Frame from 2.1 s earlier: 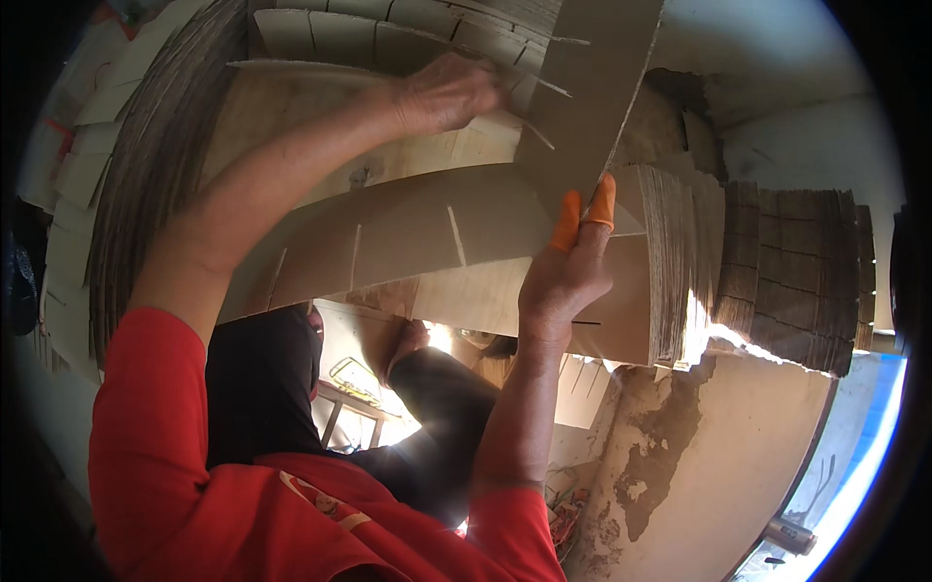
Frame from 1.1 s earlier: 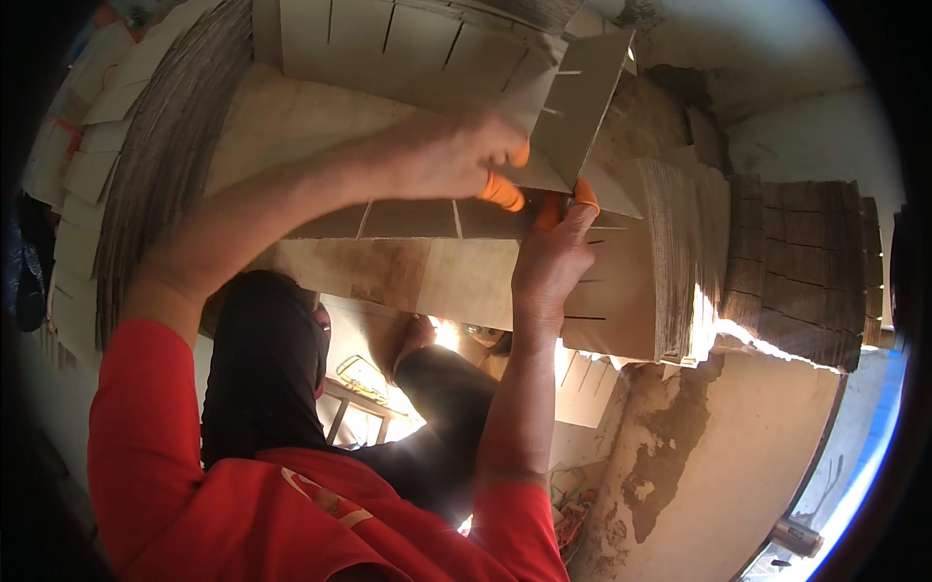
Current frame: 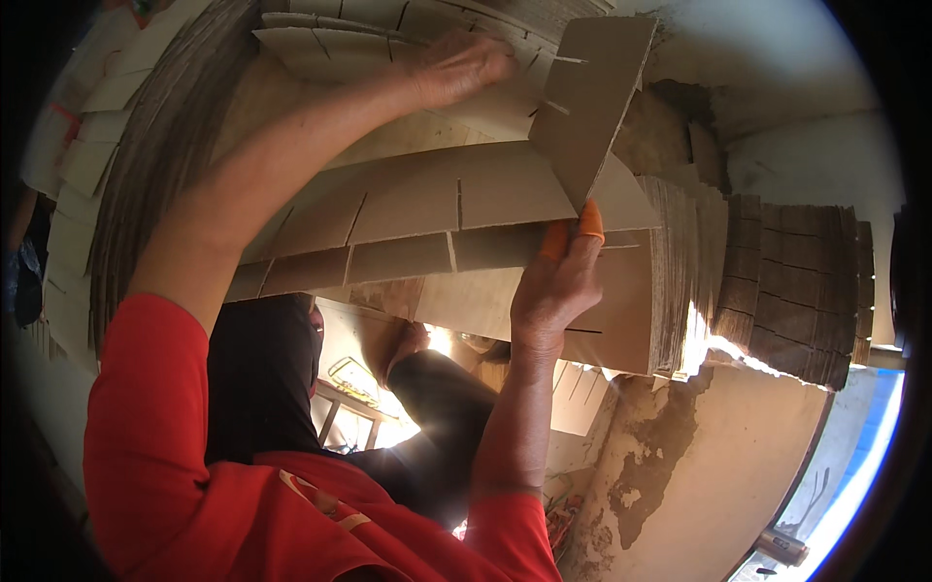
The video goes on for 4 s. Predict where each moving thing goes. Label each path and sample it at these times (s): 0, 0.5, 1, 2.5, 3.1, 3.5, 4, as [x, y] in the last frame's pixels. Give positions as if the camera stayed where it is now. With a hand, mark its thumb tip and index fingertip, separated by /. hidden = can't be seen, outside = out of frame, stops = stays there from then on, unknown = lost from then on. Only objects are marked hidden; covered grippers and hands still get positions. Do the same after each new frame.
short slotted cardboard sheet: [590, 105] [602, 115] [605, 137] [587, 132] [580, 141] [560, 182] [538, 216]
long slotted cardboard strip: [403, 258] [409, 269] [417, 273] [409, 273] [413, 280] [415, 278] [398, 283]
long slotted cardboard strip: [411, 195] [418, 205] [427, 216] [417, 227] [418, 232] [416, 247] [400, 244]
long slotted cardboard strip: [400, 65] [398, 73] [404, 81] [433, 170] [434, 180] [426, 209] [403, 196]
long slotted cardboard strip: hidden hidden [428, 44] [446, 74] [425, 82] [408, 67] [451, 130]
left hand: [481, 69]/[494, 71] [493, 88]/[508, 90] [502, 106]/[515, 109] [484, 46]/[497, 39] [499, 61]/[509, 62] [521, 110]/[522, 104] [430, 152]/[429, 115]
right hand: [559, 222]/[593, 196] [567, 243]/[600, 209] [568, 249]/[599, 213] [555, 240]/[586, 210] [559, 242]/[586, 216] [556, 250]/[569, 234] [562, 262]/[572, 249]

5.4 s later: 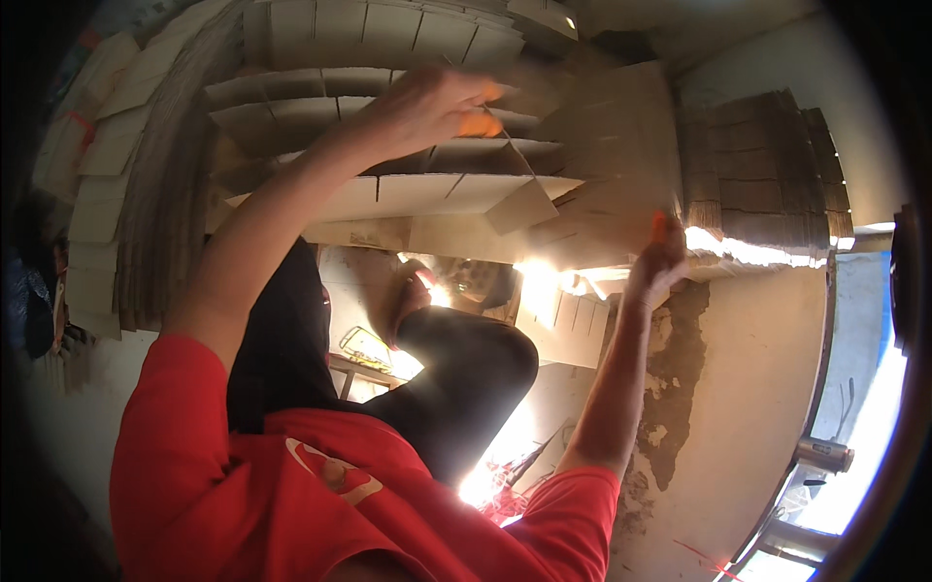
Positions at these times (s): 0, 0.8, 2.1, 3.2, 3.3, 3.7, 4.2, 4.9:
long slotted cardboard strip: [408, 196] [369, 197] [356, 185] [356, 185] [356, 185] [356, 185] [356, 185] [346, 190]
long slotted cardboard strip: [422, 160] [422, 160] [359, 148] stops
short slotted cardboard sheet: [612, 160] [495, 102] [459, 103] [435, 136] stops
short slotted cardboard sheet: hidden hidden hidden hidden [577, 173] [592, 150] [596, 54] [389, 84]
left hand: [484, 141]/[487, 106] [340, 198]/[332, 186] [347, 137]/[349, 124] [324, 134]/[326, 107] [307, 145]/[310, 114] [292, 167]/[289, 141] [306, 181]/[304, 150] [321, 179]/[325, 169]
right hand: [664, 218]/[663, 213] [563, 156]/[581, 111] [514, 145]/[519, 105] [569, 176]/[592, 151] [600, 204]/[629, 180] [612, 202]/[632, 202] [650, 130]/[657, 122] [453, 95]/[457, 38]

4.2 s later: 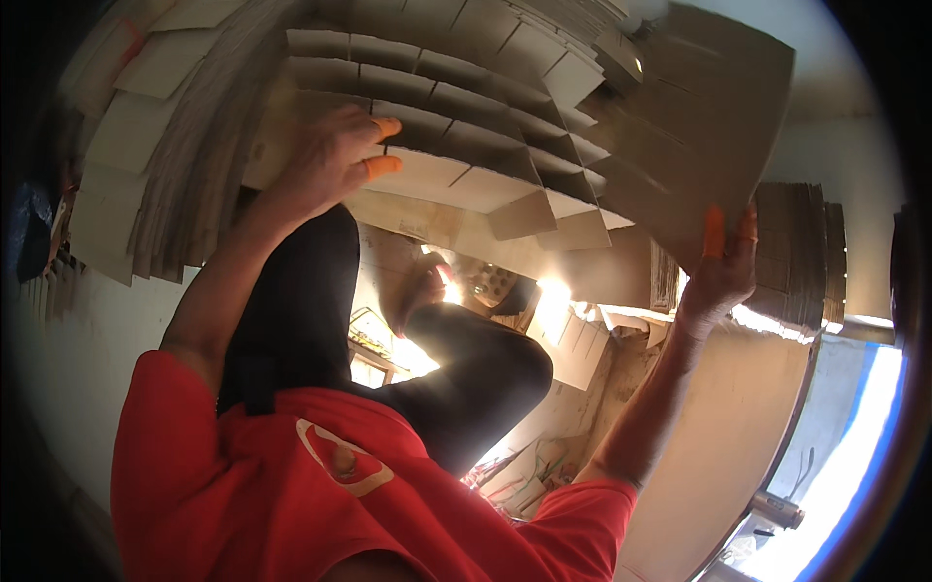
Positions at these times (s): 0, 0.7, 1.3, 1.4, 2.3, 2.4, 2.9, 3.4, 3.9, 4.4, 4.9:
long slotted cardboard strip: [430, 178] [422, 180] [421, 175] [422, 173] [431, 167] [431, 167] [431, 167] [405, 165] [387, 165] [380, 166] [375, 160]
short slotted cardboard sheet: [692, 131] [510, 96] [459, 95] [458, 100] [458, 135] [458, 135] [458, 135] hidden hidden hidden hidden
short slotted cardboard sheet: hidden hidden hidden hidden [621, 213] [623, 214] [663, 208] [510, 79] [458, 65] [433, 72] [393, 80]
left hand: [385, 160]/[393, 128] [399, 162]/[408, 154] [402, 156]/[411, 147] [402, 152]/[410, 143] [356, 160]/[361, 121] [357, 158]/[362, 119] [348, 148]/[352, 110] [350, 145]/[349, 135] [349, 142]/[352, 138] [354, 143]/[357, 136] [357, 140]/[361, 131]
right hand: [713, 210]/[720, 204] [570, 130]/[589, 79] [491, 161]/[498, 90] [485, 172]/[487, 91] [632, 243]/[656, 237] [638, 246]/[660, 239] [697, 229]/[697, 243] [576, 79]/[609, 29] [504, 35]/outside [465, 43]/[470, 4] [404, 65]/[398, 44]

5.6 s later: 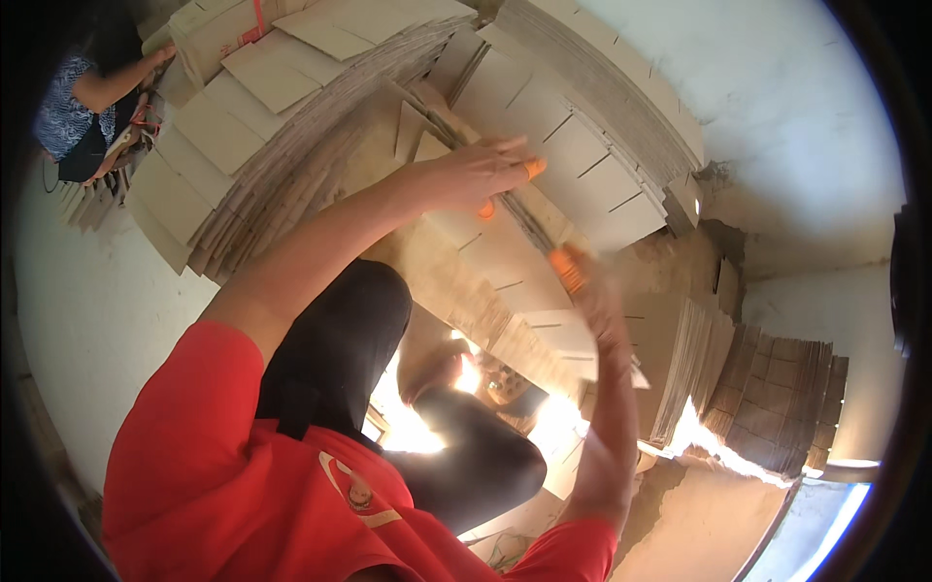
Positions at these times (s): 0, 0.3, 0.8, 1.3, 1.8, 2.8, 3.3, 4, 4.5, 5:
long slotted cardboard strip: [488, 247] [524, 183] [281, 69] hidden hidden hidden hidden hidden hidden hidden
short slotted cardboard sheet: hidden [639, 375] [639, 375] [639, 375] [640, 363] [709, 277] [695, 277] [680, 265] [690, 270] [690, 260]
long slotted cardboard strip: hidden hidden [566, 164] [566, 164] [575, 169] [564, 165] [536, 191] [550, 234] [556, 280] [555, 290]
left hand: [488, 202]/[529, 183] [502, 207]/[519, 195] [285, 94]/[287, 80] [471, 148]/[482, 122] [592, 178]/[609, 167] [603, 180]/[607, 181] [589, 231]/[593, 235] [594, 300]/[602, 296] [616, 205]/[636, 183] [604, 178]/[614, 178]
right hand: [563, 269]/[581, 249] outside outside outside [645, 391]/[673, 395] [681, 323]/[709, 325] [674, 322]/[711, 316] [653, 315]/[683, 305] [648, 319]/[668, 312] [648, 319]/[677, 309]

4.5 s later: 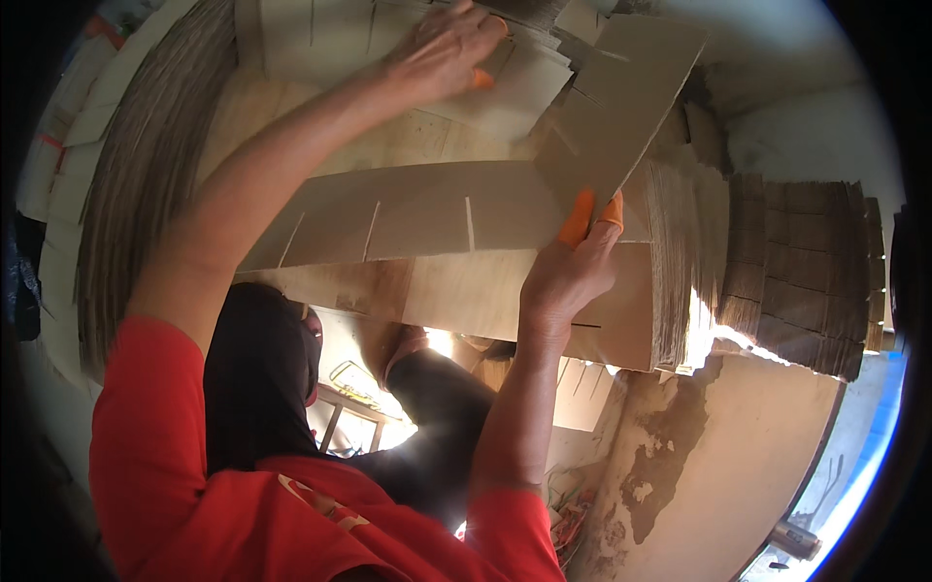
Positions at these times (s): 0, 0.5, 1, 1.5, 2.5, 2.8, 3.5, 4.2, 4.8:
short slotted cardboard sheet: [619, 116] [606, 99] [599, 109] [586, 121] [573, 80] [570, 98] [578, 128] [554, 100] [538, 116]
long slotted cardboard strip: [415, 211] [405, 228] [405, 239] [404, 251] [379, 267] [385, 269] [399, 263] [370, 266] [372, 274]
long slotted cardboard strip: [393, 58] [405, 64] [379, 105] [372, 167] [389, 193] [391, 201] [406, 201] [383, 219] [384, 216]
long slotted cardboard strip: hidden hidden [393, 51] [393, 51] [386, 63] [382, 72] [420, 122] [395, 158] [391, 169]
left hand: [479, 74]/[490, 35] [455, 52]/[466, 45] [492, 122]/[514, 125] [499, 204]/[504, 185] [454, 56]/[466, 51] [473, 69]/[487, 71] [509, 82]/[497, 48] [476, 27]/[471, 25] [470, 54]/[481, 48]
right hand: [580, 210]/[607, 189] [575, 211]/[612, 182] [575, 207]/[610, 185] [547, 206]/[579, 186] [550, 216]/[572, 181] [552, 217]/[575, 187] [556, 217]/[581, 194] [540, 226]/[569, 181] [530, 226]/[559, 193]

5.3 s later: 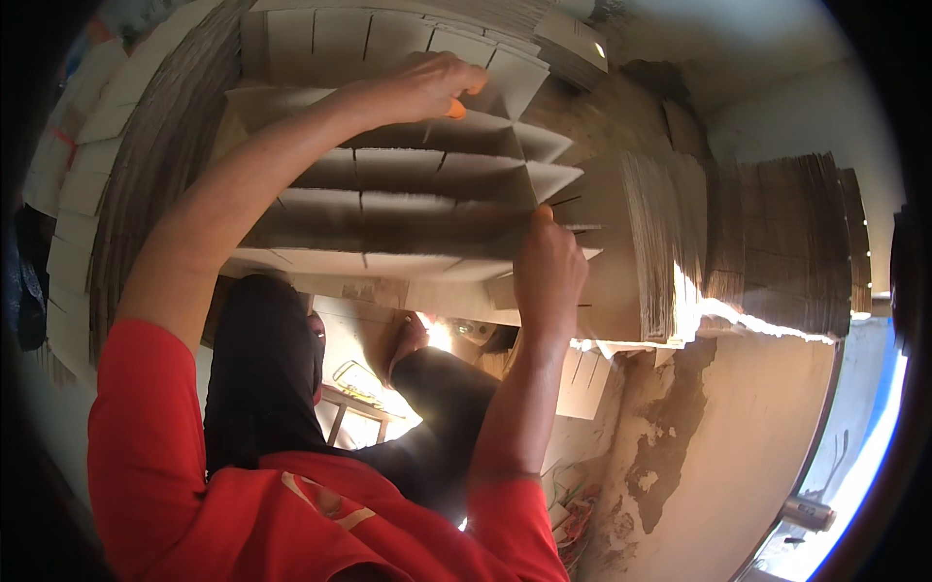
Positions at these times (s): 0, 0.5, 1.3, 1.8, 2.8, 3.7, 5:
short slotted cardboard sheet: [517, 175] [530, 239] stops
long slotted cardboard strip: [400, 266] [409, 279] [392, 267] [382, 265] [380, 260] [353, 255] [353, 255]
long slotted cardboard strip: [415, 124] [397, 115] [397, 115] [397, 115] [397, 115] [352, 113] [366, 137]
short slotted cardboard sheet: [604, 247] [621, 240] [680, 163] [525, 168] [468, 176] [469, 174] [456, 231]
left hand: [455, 106]/[459, 91] [345, 211]/[353, 165] [357, 245]/[356, 232] [367, 250]/[360, 237] [368, 246]/[363, 244] [389, 102]/[391, 96] [365, 278]/[369, 243]
right hand: [546, 240]/[547, 218] [624, 301]/[653, 290] [727, 269]/[733, 243] [590, 239]/[622, 185] [514, 239]/[532, 167] [519, 252]/[531, 181] [624, 268]/[652, 251]

